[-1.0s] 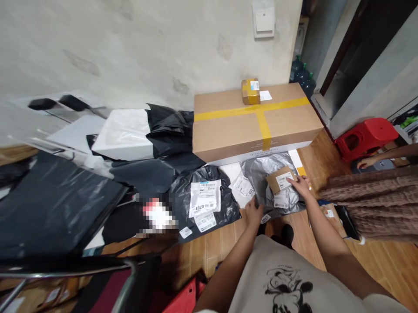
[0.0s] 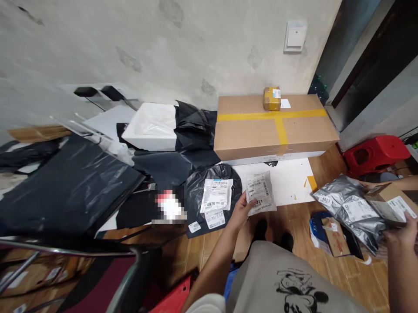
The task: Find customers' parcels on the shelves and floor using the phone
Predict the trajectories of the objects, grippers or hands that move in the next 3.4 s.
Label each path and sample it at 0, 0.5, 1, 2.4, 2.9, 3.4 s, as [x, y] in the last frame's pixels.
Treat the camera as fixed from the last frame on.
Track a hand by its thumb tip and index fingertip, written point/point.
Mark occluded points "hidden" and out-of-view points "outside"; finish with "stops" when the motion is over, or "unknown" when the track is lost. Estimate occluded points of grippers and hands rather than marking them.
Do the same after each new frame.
small brown cardboard box with white label: [392, 204] [372, 223] [340, 251] stops
silver-gray plastic mailer: [349, 211] [329, 219] [288, 234] stops
small white mailer numbered 4021: [260, 191] [266, 192] [278, 193] [240, 207] [240, 207] [267, 204]
small white mailer numbered 4020: [217, 195] [217, 195] [217, 195] [219, 201] [222, 201] [256, 199]
black plastic mailer with labels: [209, 198] [209, 198] [209, 198] [209, 198] [209, 198] [220, 198]
left hand: [256, 199]/[255, 189] [261, 201]/[258, 187] [272, 202]/[270, 188] [212, 205]/[213, 204] [217, 207]/[217, 204] [208, 205]/[198, 205]

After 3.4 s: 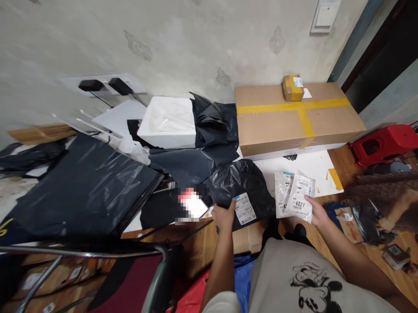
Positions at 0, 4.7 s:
smartphone: [192, 204] [363, 237]
left hand: [234, 199]/[223, 199] [358, 275]/[373, 238]
right hand: [301, 197]/[298, 194] outside/[408, 253]

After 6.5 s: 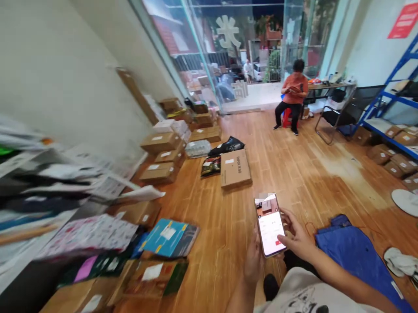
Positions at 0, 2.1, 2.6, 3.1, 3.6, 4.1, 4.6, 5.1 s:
smartphone: [270, 224] hidden hidden [210, 163] [140, 189] [77, 209] [78, 201] [82, 199]

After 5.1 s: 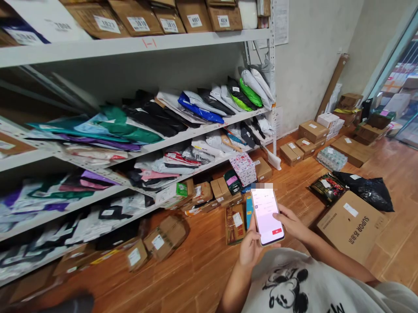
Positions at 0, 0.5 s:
smartphone: [267, 215] [261, 204]
left hand: [262, 236]/[256, 205] [255, 213]/[252, 195]
right hand: [272, 217]/[266, 212] [267, 193]/[261, 202]

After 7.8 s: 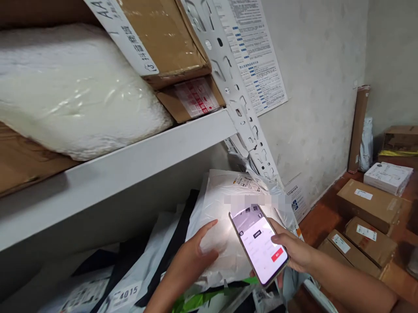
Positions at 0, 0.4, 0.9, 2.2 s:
smartphone: [259, 243] [254, 216] [252, 212] [287, 221]
large white DonMunier mailer: [227, 224] [232, 242] [232, 244] [241, 215]
left hand: [215, 249]/[217, 222] [195, 259]/[201, 232] [194, 261]/[203, 232] [248, 240]/[253, 219]
right hand: [266, 243]/[251, 229] [259, 207]/[246, 206] [257, 197]/[243, 201] [308, 242]/[282, 203]

